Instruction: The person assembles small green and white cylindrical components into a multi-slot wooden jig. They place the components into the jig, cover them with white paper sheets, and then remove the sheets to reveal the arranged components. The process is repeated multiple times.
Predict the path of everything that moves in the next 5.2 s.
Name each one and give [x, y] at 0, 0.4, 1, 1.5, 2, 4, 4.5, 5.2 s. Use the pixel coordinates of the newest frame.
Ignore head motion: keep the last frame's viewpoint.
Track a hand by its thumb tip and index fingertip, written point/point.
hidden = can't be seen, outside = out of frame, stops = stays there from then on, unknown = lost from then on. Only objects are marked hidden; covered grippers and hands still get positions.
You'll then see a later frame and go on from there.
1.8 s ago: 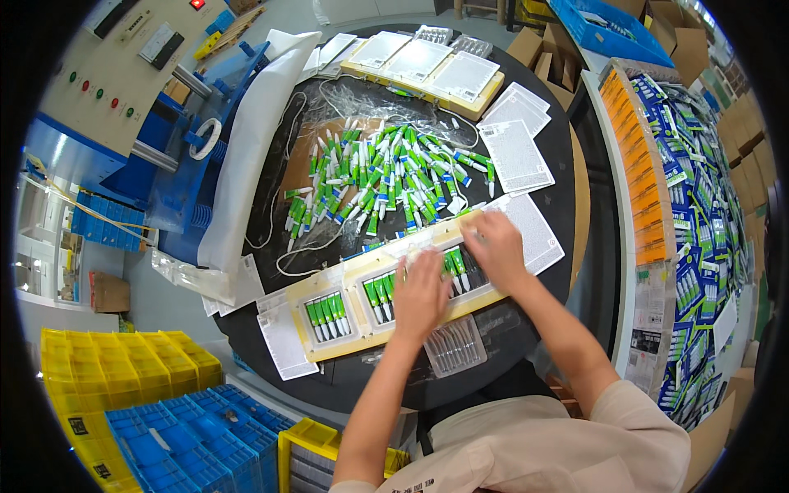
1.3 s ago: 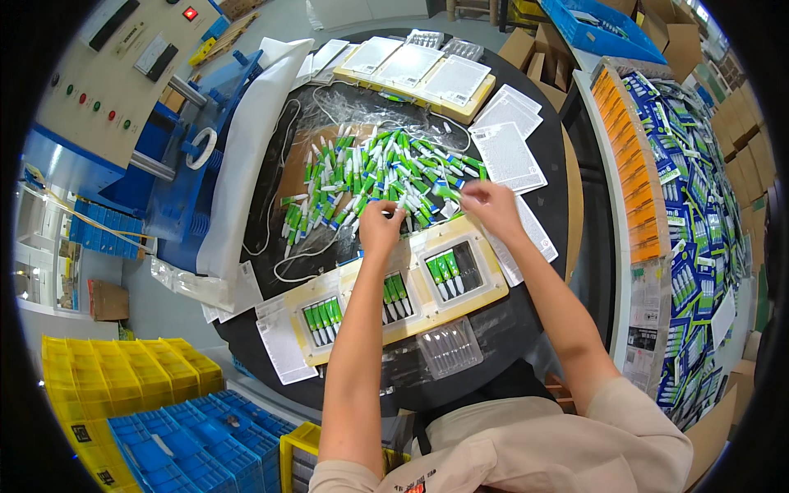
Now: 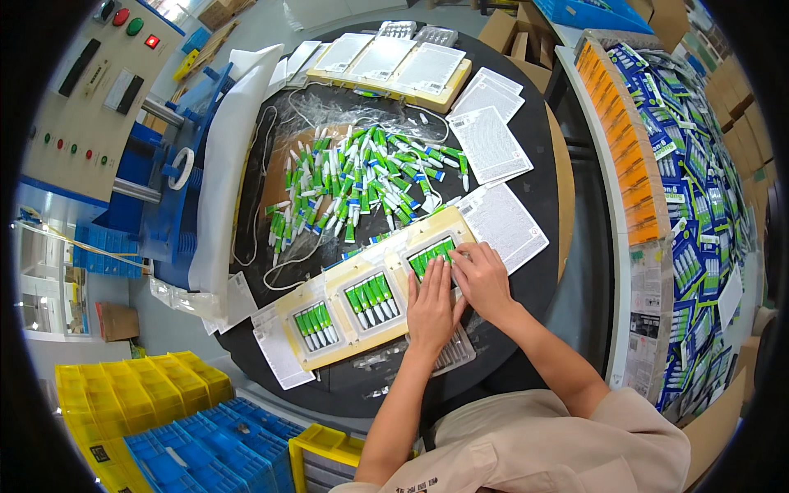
white backing card: [279, 349] [279, 349] [279, 340] [269, 349] [299, 338] [318, 333] stops
white backing card: [505, 226] [505, 226] [502, 233] [511, 232] [504, 263] [374, 305] stops
white backing card: hidden hidden hidden hidden [492, 269] [489, 302] [399, 343] [367, 399]
left hand: [463, 294]/[446, 262] [432, 312]/[417, 288] [311, 368]/[285, 346] [285, 384]/[272, 363] [318, 361]/[307, 341] [473, 304]/[458, 267] [408, 343]/[388, 312] [407, 342]/[387, 314]
right hand: [457, 268]/[453, 253] [515, 251]/[495, 232] [531, 258]/[520, 240] [541, 254]/[529, 238] [544, 283]/[528, 270] [517, 268]/[504, 242] [471, 301]/[453, 283] [448, 293]/[438, 259]

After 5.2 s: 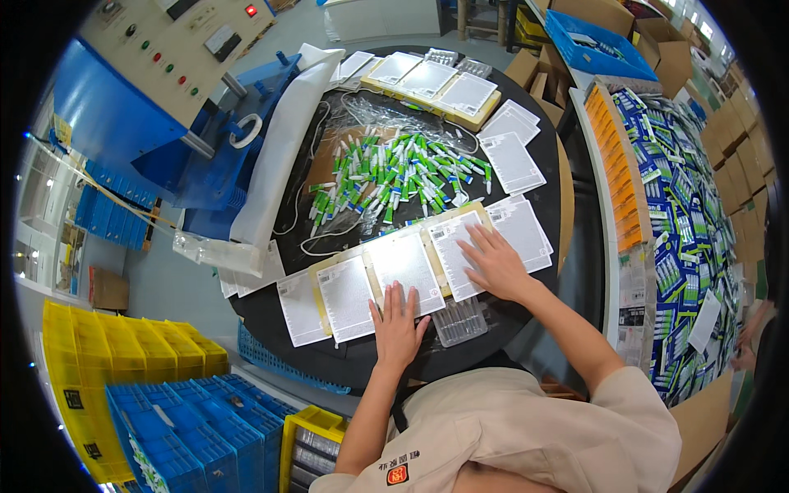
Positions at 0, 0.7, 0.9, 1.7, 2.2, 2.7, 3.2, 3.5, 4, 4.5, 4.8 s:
white backing card: [466, 254] [399, 66] stops
white-backed blister pack: [467, 94] [467, 94] [467, 94] [467, 94] [414, 255] [400, 257] [439, 238] [467, 248] [460, 253] [461, 249] [453, 218]
white-backed blister pack: [428, 78] [428, 78] [428, 78] [428, 78] [428, 78] [415, 250] [447, 237] [470, 246] [462, 250] [464, 245] [445, 214]
white-backed blister pack: [394, 68] [394, 68] [394, 68] [394, 68] [394, 68] [394, 68] [394, 68] [474, 243] [486, 240] [481, 237] [448, 214]
left hand: [425, 318]/[412, 290] [401, 309]/[379, 284] [334, 355]/[341, 345] [349, 391]/[371, 379] [308, 362]/[319, 351] [266, 337]/[276, 331] [394, 371]/[392, 357] [393, 366]/[393, 359] [385, 361]/[387, 353] [368, 366]/[357, 355] [385, 361]/[386, 353]
right hand: [467, 275]/[462, 245] [465, 205]/[479, 181] [566, 197]/[573, 201] [534, 285]/[528, 276] [440, 295]/[426, 273] [410, 307]/[395, 280] [455, 289]/[443, 265] [480, 295]/[470, 275] [479, 296]/[467, 278] [469, 292]/[460, 272] [510, 251]/[512, 236]

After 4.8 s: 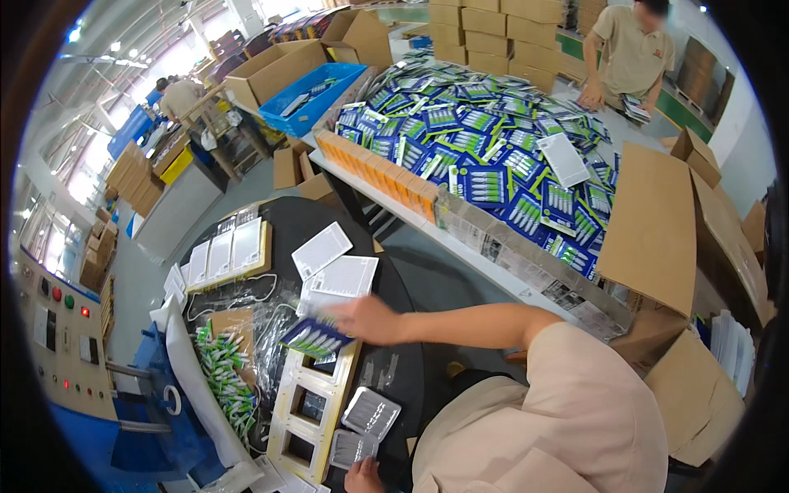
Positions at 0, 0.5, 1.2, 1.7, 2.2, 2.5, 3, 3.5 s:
clear plastic blister tray: [354, 450] [353, 447] [299, 445] stops
clear plastic blister tray: [371, 413] [371, 413] [373, 404] [365, 412] [312, 401] [307, 405] stops
clear plastic blister tray: hidden hidden [377, 451] [377, 451] [362, 446] [363, 447] [336, 444] [328, 353]
left hand: [377, 463]/[372, 457] [376, 462]/[376, 459] [318, 453]/[317, 450] [396, 459]/[381, 452] [388, 461]/[385, 453] [387, 461]/[385, 453] [344, 438]/[337, 440] [354, 363]/[338, 357]
right hand: [347, 326]/[338, 316] [426, 292]/[417, 284] [404, 408]/[397, 407] [391, 413]/[386, 413] [333, 408]/[329, 406] [380, 414]/[360, 411] [401, 418]/[394, 415] [357, 343]/[345, 338]

